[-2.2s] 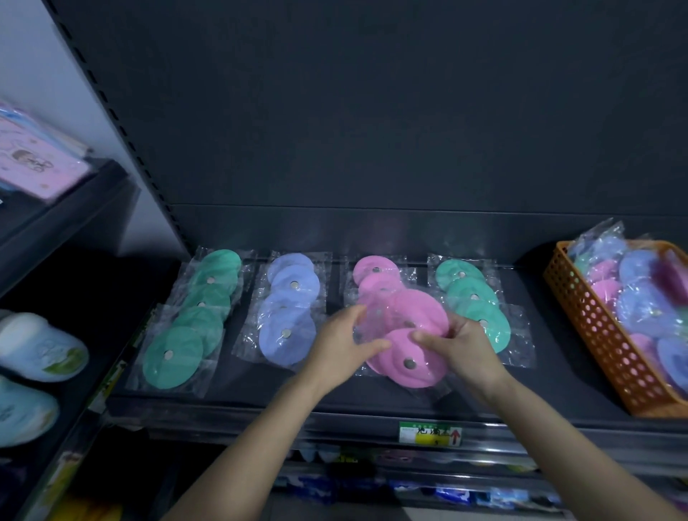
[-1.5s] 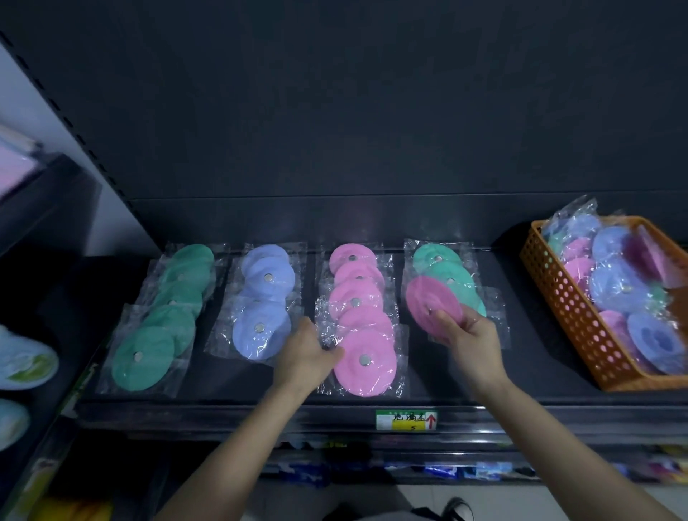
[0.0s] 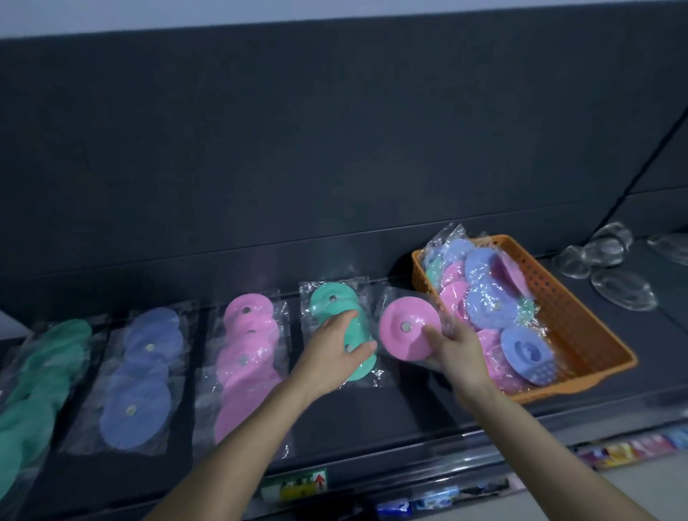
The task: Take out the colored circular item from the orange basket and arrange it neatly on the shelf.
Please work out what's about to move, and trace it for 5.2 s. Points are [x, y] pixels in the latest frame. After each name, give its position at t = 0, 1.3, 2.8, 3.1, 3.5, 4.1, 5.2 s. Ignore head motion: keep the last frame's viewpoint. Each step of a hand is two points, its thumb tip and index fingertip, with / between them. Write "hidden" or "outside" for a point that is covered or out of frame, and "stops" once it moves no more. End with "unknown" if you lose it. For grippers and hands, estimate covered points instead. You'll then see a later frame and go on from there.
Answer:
pink disc in clear wrapper: [409, 328] [417, 296] [414, 290] stops
blue disc in clear wrapper: [528, 353] [528, 353] [544, 341] [524, 310] [504, 297] [448, 279] [458, 285]
pair of wrapped pink discs: [497, 360] [497, 360] [497, 360] [497, 360] [497, 360] [497, 360] [514, 317]
orange plastic basket: [523, 320] [557, 325] stops
left hand: [372, 341]/[358, 311] [405, 299]/[389, 286] [503, 292]/[503, 294] [528, 299]/[527, 272] [523, 285]/[505, 288] [469, 262]/[456, 276] [476, 271]/[469, 284]
right hand: [423, 327]/[420, 318] [514, 324]/[486, 285] [555, 359]/[556, 337] [579, 329]/[576, 327] [573, 277]/[569, 263] [583, 277]/[571, 271] [555, 320]/[557, 308]

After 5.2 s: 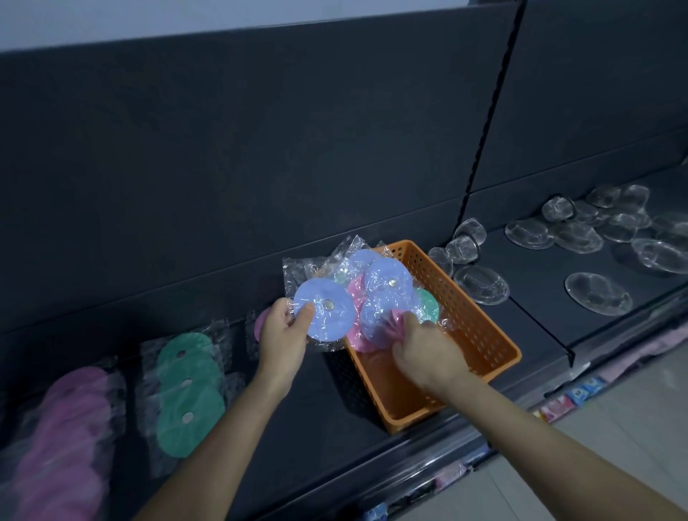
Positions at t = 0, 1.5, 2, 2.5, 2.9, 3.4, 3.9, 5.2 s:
blue disc in clear wrapper: [324, 309] [123, 414] outside outside outside outside outside outside
pair of wrapped pink discs: [398, 325] [186, 381] [24, 459] outside outside outside outside outside
left hand: [309, 305]/[300, 320] [80, 442]/[69, 421] outside outside outside outside outside outside
right hand: [397, 339]/[402, 324] [180, 387]/[184, 366] [23, 465]/[34, 440] outside outside outside outside outside

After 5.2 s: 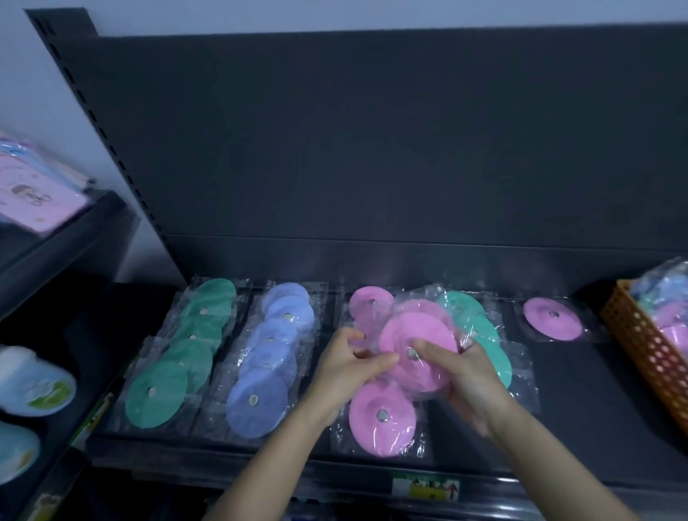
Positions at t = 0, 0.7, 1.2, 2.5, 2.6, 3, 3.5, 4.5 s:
pair of wrapped pink discs: [418, 345] [522, 349] [585, 355] [612, 365] [611, 364] [620, 377] [593, 365] [571, 364]
left hand: [393, 359]/[369, 337] [504, 351]/[483, 332] [550, 353]/[543, 350] [583, 352]/[577, 351] [583, 350]/[576, 350] [582, 359]/[582, 364] [545, 338]/[539, 335] [489, 339]/[461, 304]
right hand: [411, 349]/[407, 334] [530, 349]/[528, 335] [602, 354]/[610, 349] [640, 342]/[635, 343] [640, 338]/[631, 350] [651, 369]/[666, 368] [633, 339]/[623, 348] [607, 338]/[602, 333]

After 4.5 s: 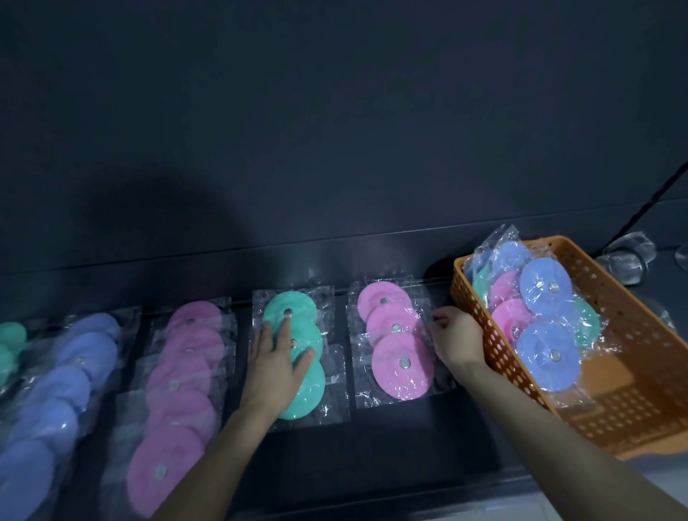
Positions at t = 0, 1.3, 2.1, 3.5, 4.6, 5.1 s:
orange plastic basket: [581, 349] [581, 349] [581, 349] [592, 358] outside outside
pair of wrapped blue discs: [545, 285] [545, 285] [544, 285] [558, 302] [535, 298] [508, 305]
pair of wrapped pink discs: [510, 308] [510, 308] [510, 308] [510, 308] [617, 317] [623, 324]
blue disc in clear wrapper: [549, 354] [546, 354] [551, 356] hidden hidden [630, 304]
left hand: [308, 345]/[283, 310] [498, 314]/[494, 289] [554, 293]/[524, 252] [545, 283]/[529, 290] [507, 288]/[512, 298] [480, 297]/[483, 303]
right hand: [432, 320]/[432, 314] [576, 347]/[580, 341] [579, 353]/[596, 346] [655, 332]/[643, 297] [604, 323]/[627, 257] [610, 323]/[627, 317]

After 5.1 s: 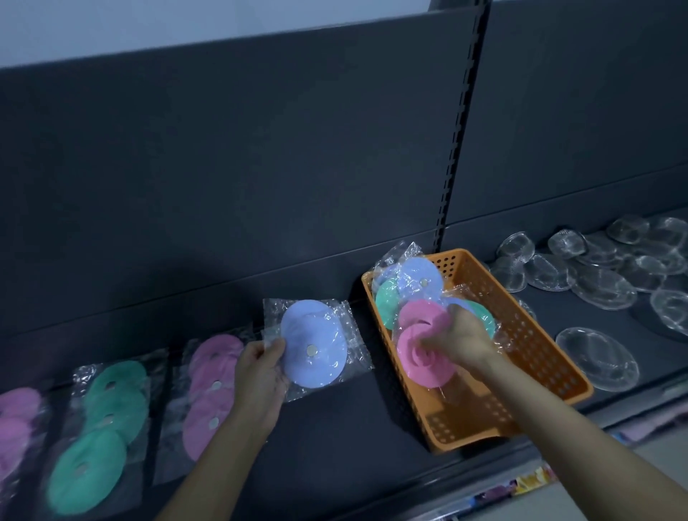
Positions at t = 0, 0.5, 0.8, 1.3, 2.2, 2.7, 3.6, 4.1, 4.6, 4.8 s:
pair of wrapped blue discs: [313, 344] [298, 342] [303, 345] [308, 354] [311, 351] [301, 348] stops
pair of wrapped pink discs: [425, 344] [365, 313] [349, 337] [352, 340] [355, 339] [344, 341] [253, 394] [249, 426] [219, 483] [220, 484]
left hand: [283, 341]/[278, 348] [272, 342]/[271, 343] [278, 346]/[269, 343] [304, 367]/[289, 329] [323, 380]/[315, 335] [304, 348]/[305, 348] [247, 395]/[245, 363] [220, 422]/[213, 425] [179, 481]/[170, 468] [175, 482]/[168, 476]
right hand: [416, 344]/[433, 335] [359, 317]/[385, 297] [348, 342]/[367, 325] [354, 343]/[370, 329] [355, 347]/[369, 325] [340, 349]/[354, 323] [256, 389]/[304, 340] [258, 417]/[286, 365] [261, 447]/[244, 460] [258, 447]/[248, 454]

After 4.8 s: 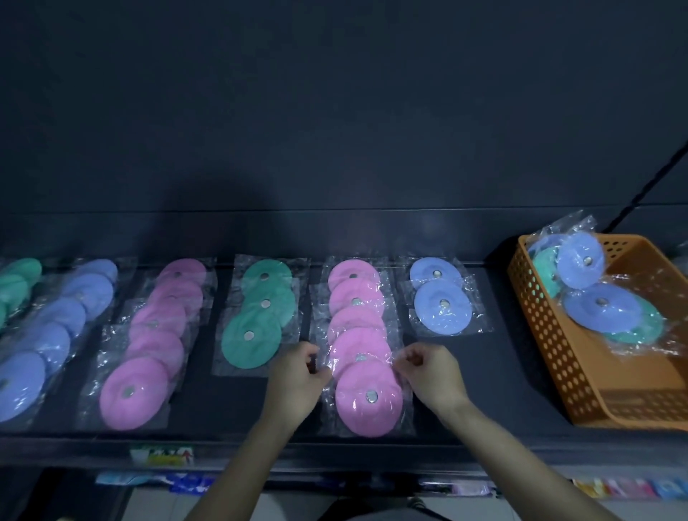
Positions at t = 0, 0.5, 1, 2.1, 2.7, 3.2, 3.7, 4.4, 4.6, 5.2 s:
pair of wrapped pink discs: [365, 384] [365, 379] [366, 380] [368, 381] [365, 381] [365, 362] stops
blue disc in clear wrapper: [603, 307] [603, 307] [603, 307] [603, 307] [603, 307] [603, 307] [603, 307] [601, 306] [587, 307] [575, 321]
left hand: [325, 370]/[322, 363] [325, 337]/[319, 318] [339, 306]/[334, 283] [338, 314]/[331, 293] [340, 357]/[320, 315] [278, 354]/[249, 317] [321, 339]/[301, 299] [586, 302]/[569, 275] [583, 271]/[568, 245] [582, 259]/[573, 250]
right hand: [399, 365]/[394, 368] [394, 359]/[397, 361] [391, 359]/[400, 353] [388, 368]/[400, 345] [395, 360]/[413, 340] [381, 346]/[378, 322] [406, 347]/[400, 333] [625, 324]/[614, 310] [637, 313]/[625, 301] [624, 321]/[620, 300]

